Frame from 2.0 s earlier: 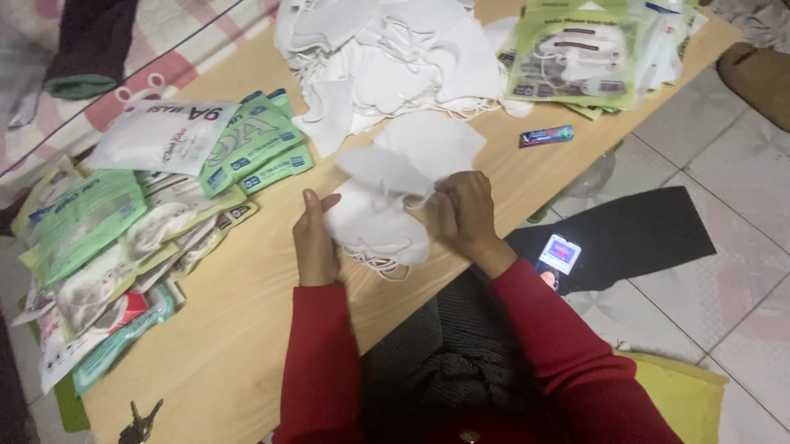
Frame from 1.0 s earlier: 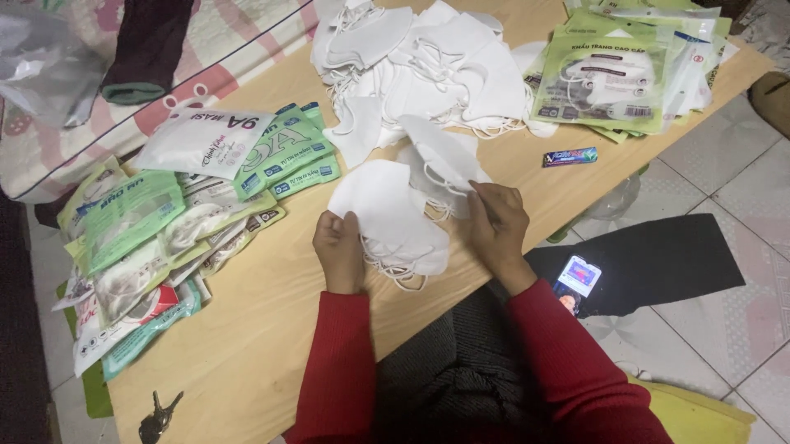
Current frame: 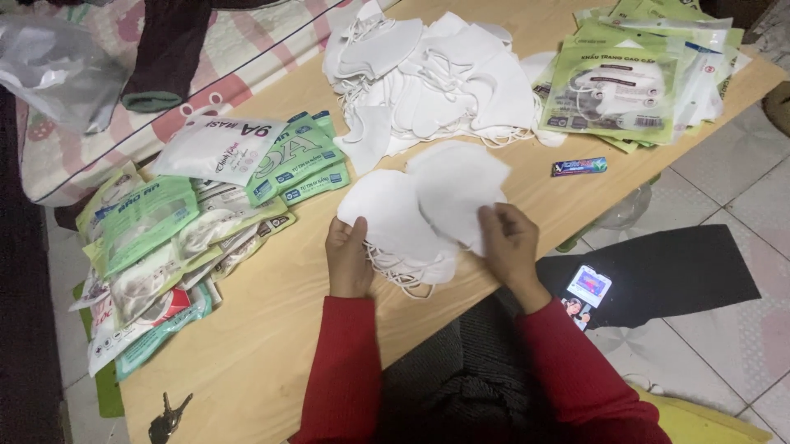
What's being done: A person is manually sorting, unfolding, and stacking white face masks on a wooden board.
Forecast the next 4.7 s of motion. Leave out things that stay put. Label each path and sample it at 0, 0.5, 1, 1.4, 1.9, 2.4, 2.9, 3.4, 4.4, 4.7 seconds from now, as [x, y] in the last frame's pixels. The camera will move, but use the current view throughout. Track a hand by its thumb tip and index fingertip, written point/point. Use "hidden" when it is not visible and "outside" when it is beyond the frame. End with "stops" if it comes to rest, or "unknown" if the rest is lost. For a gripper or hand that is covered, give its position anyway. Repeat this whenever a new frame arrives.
white face mask: [459, 195] [406, 223] [399, 229] hidden hidden hidden hidden hidden hidden hidden
white face mask: hidden [457, 175] [451, 176] [403, 215] [402, 228] [402, 228] hidden hidden hidden hidden
white face mask: hidden hidden hidden [459, 175] [447, 171] [445, 172] [402, 229] [404, 230] hidden hidden
white face mask: hidden hidden hidden hidden hidden hidden [446, 171] [454, 168] [401, 230] hidden
white face mask: hidden hidden hidden hidden hidden hidden hidden hidden [458, 191] [404, 212]
left hand: [363, 219]/[355, 205] [369, 221]/[362, 209] [369, 225]/[364, 209] [359, 211]/[369, 207] [372, 224]/[364, 205] [366, 214]/[367, 207] [374, 223]/[345, 199] [366, 208]/[372, 208] [363, 221]/[357, 216] [367, 223]/[353, 199]
right hand: [486, 209]/[482, 208] [431, 227]/[435, 217] [478, 196]/[474, 190] [443, 241]/[434, 231] [470, 206]/[470, 193] [481, 196]/[482, 187] [469, 207]/[470, 186] [465, 212]/[465, 202] [471, 198]/[474, 174] [439, 214]/[439, 185]

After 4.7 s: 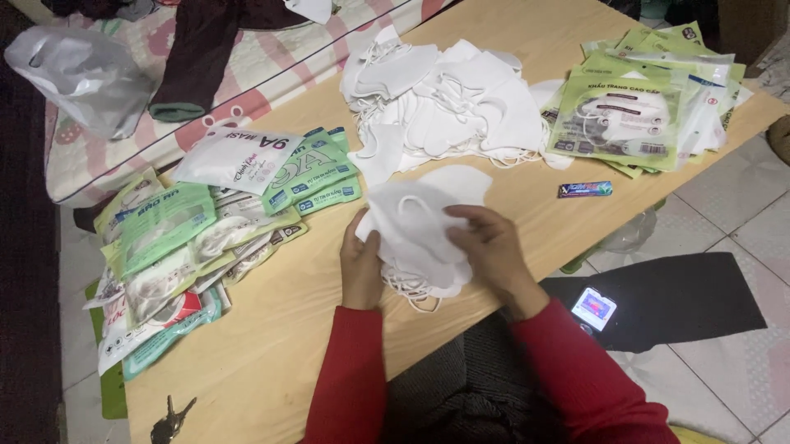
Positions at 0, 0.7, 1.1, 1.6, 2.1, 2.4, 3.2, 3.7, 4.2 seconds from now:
white face mask: [415, 226] [417, 243] [417, 243] [417, 243] hidden hidden hidden hidden hidden
white face mask: [459, 183] [459, 183] [456, 191] [459, 189] [407, 242] [407, 239] hidden hidden hidden
white face mask: hidden hidden hidden hidden [455, 189] [465, 188] [338, 214] [373, 223] [393, 239]
stack of white face masks: [417, 263] [417, 263] [417, 263] [417, 263] [417, 263] [417, 263] [406, 243] [462, 193] [463, 192]
left hand: [379, 235]/[365, 212] [386, 240]/[383, 223] [385, 238]/[384, 221] [384, 232]/[385, 222] [388, 230]/[386, 224] [383, 232]/[373, 223] [319, 217]/[318, 213] [354, 220]/[349, 211] [375, 235]/[340, 204]
right hand: [449, 228]/[450, 201] [471, 231]/[472, 222] [475, 229]/[474, 219] [506, 210]/[504, 200] [473, 233]/[472, 208] [487, 224]/[485, 214] [396, 297]/[390, 264] [461, 234]/[448, 212] [488, 211]/[494, 199]

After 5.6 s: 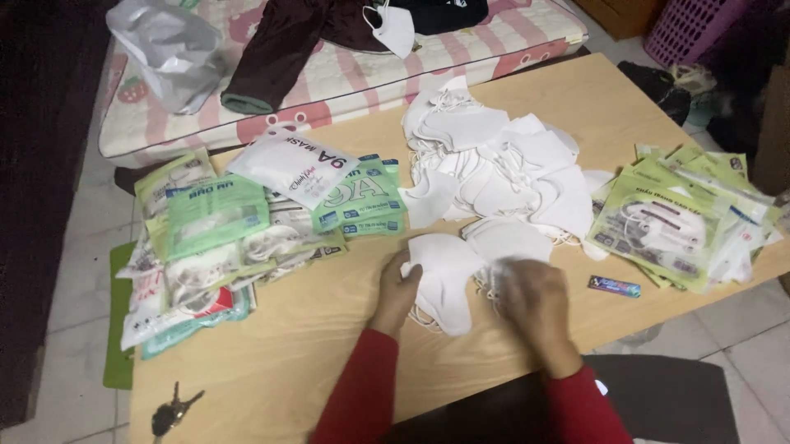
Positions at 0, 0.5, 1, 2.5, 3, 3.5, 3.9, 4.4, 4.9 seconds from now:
white face mask: [510, 242] [505, 246] [440, 280] hidden hidden hidden hidden hidden hidden
white face mask: hidden hidden hidden [515, 255] [453, 276] [442, 292] hidden hidden hidden
white face mask: hidden hidden hidden hidden [522, 258] [518, 255] [486, 268] [444, 293] [444, 296]
left hand: [420, 268]/[407, 254] [414, 257]/[419, 252] [414, 265]/[411, 253] [413, 274]/[418, 259] [414, 258]/[424, 260] [422, 278]/[406, 244] [424, 270]/[425, 263] [419, 273]/[413, 251] [413, 256]/[422, 260]
right hand: [497, 275]/[497, 264] [524, 273]/[523, 268] [511, 291]/[507, 269] [514, 301]/[519, 287] [470, 318]/[467, 316] [524, 297]/[526, 286] [479, 312]/[481, 301] [522, 288]/[524, 272] [487, 302]/[489, 289]

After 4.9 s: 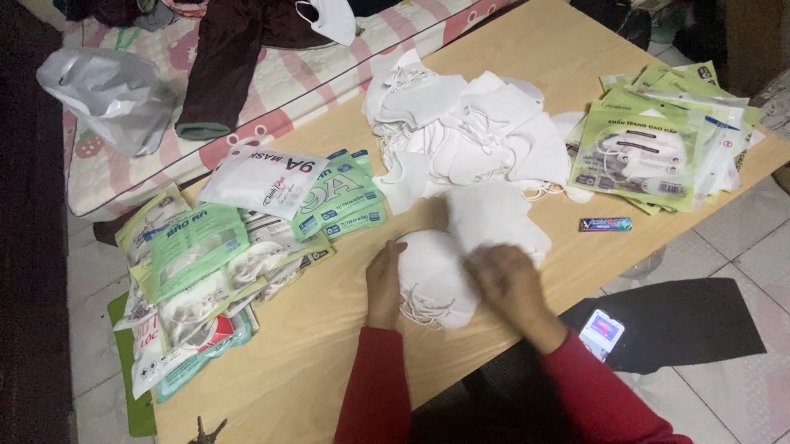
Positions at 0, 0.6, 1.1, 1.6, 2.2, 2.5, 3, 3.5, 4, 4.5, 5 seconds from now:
white face mask: [479, 220] [432, 268] hidden hidden hidden hidden hidden hidden hidden hidden hidden
white face mask: hidden [490, 211] [444, 250] [437, 270] [440, 271] [440, 271] hidden hidden hidden hidden hidden
white face mask: hidden hidden [496, 216] [496, 216] [496, 216] [494, 216] [450, 243] [439, 267] [441, 269] hidden hidden
white face mask: hidden hidden hidden hidden hidden hidden hidden [493, 214] [497, 215] [442, 267] [444, 269]
left hand: [391, 240]/[403, 241] [403, 257]/[390, 238] [395, 239]/[404, 243] [407, 253]/[387, 232] [408, 256]/[409, 246] [410, 255]/[410, 245] [390, 240]/[409, 243] [406, 253]/[403, 243] [407, 251]/[412, 244] [407, 254]/[402, 249] [409, 250]/[410, 243]
right hand: [475, 267]/[474, 254] [506, 251]/[506, 239] [476, 274]/[472, 271] [512, 258]/[510, 240] [512, 250]/[520, 234] [518, 248]/[517, 238] [487, 262]/[483, 254] [511, 255]/[511, 237] [522, 243]/[522, 237] [504, 254]/[503, 235] [503, 257]/[505, 252]

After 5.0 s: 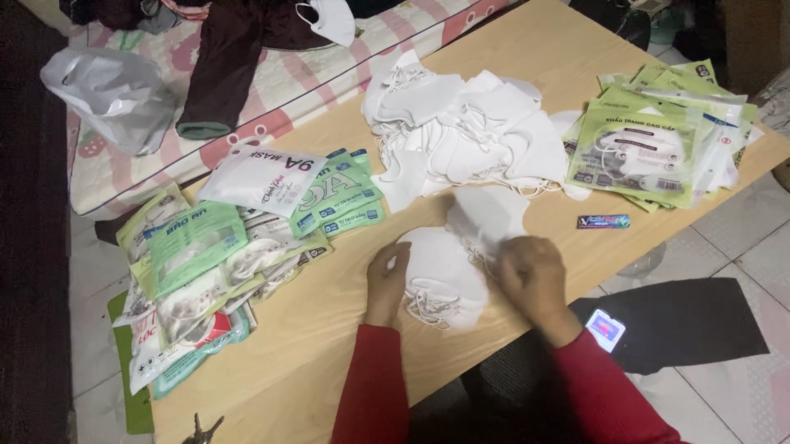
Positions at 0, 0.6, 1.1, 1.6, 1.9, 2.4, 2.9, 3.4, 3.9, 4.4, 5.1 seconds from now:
white face mask: [491, 216] [437, 268] hidden hidden hidden hidden hidden hidden hidden hidden hidden
white face mask: hidden [489, 215] [437, 258] [440, 267] [441, 267] hidden hidden hidden hidden hidden hidden
white face mask: hidden hidden [497, 222] [491, 216] [496, 214] [442, 268] [446, 272] hidden hidden hidden hidden
white face mask: hidden hidden hidden hidden hidden [491, 217] [492, 220] [444, 265] [452, 270] [449, 272] hidden
white face mask: hidden hidden hidden hidden hidden hidden hidden [503, 226] [494, 220] [496, 222] [445, 267]
left hand: [406, 248]/[407, 242] [407, 254]/[403, 241] [405, 244]/[411, 241] [406, 255]/[402, 246] [410, 255]/[398, 232] [415, 251]/[407, 242] [420, 256]/[393, 229] [421, 241]/[427, 234] [431, 255]/[421, 244] [425, 259]/[410, 237] [422, 255]/[414, 243]
right hand: [500, 256]/[501, 251] [500, 260]/[501, 248] [458, 298]/[454, 296] [506, 258]/[503, 249] [506, 253]/[503, 244] [490, 260]/[491, 254] [510, 273]/[515, 254] [462, 284]/[450, 287] [505, 262]/[506, 249] [509, 257]/[506, 251] [519, 261]/[513, 249]

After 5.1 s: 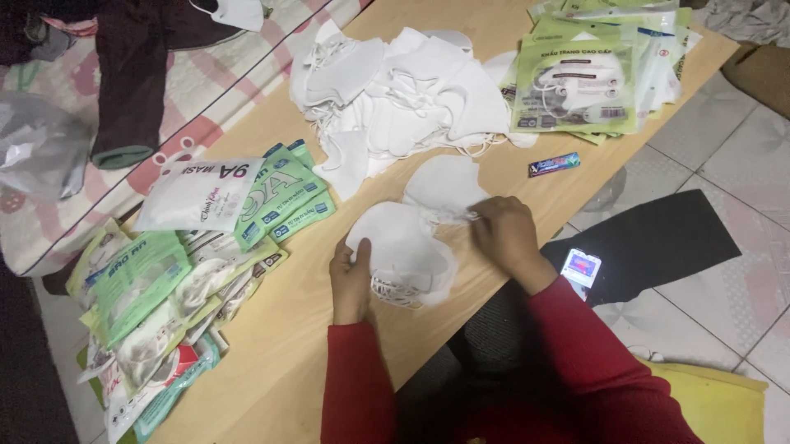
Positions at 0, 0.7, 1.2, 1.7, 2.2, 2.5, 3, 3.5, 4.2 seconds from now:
white face mask: [444, 185] [397, 242] [400, 247] hidden hidden hidden hidden hidden hidden
white face mask: hidden [448, 189] [444, 186] [394, 236] [394, 247] [395, 253] hidden hidden hidden
white face mask: hidden hidden hidden [455, 193] [445, 185] [396, 209] [321, 230] [382, 245] hidden
stack of white face masks: [401, 259] [401, 259] [401, 259] [401, 259] [401, 259] [401, 259] [408, 233] [437, 186] [436, 192]
white face mask: hidden hidden hidden hidden hidden hidden hidden [441, 174] [387, 235]
left hand: [372, 241]/[364, 229] [366, 243]/[365, 238] [369, 239]/[361, 229] [368, 238]/[372, 233] [385, 246]/[364, 228] [348, 227]/[348, 223] [298, 246]/[294, 234] [364, 241]/[338, 228] [355, 235]/[361, 228]
right hand: [477, 222]/[469, 211] [430, 256]/[422, 240] [476, 206]/[472, 198] [413, 270]/[407, 263] [471, 213]/[470, 202] [431, 232]/[429, 217] [402, 294]/[394, 287] [455, 209]/[469, 178] [415, 264]/[414, 260]

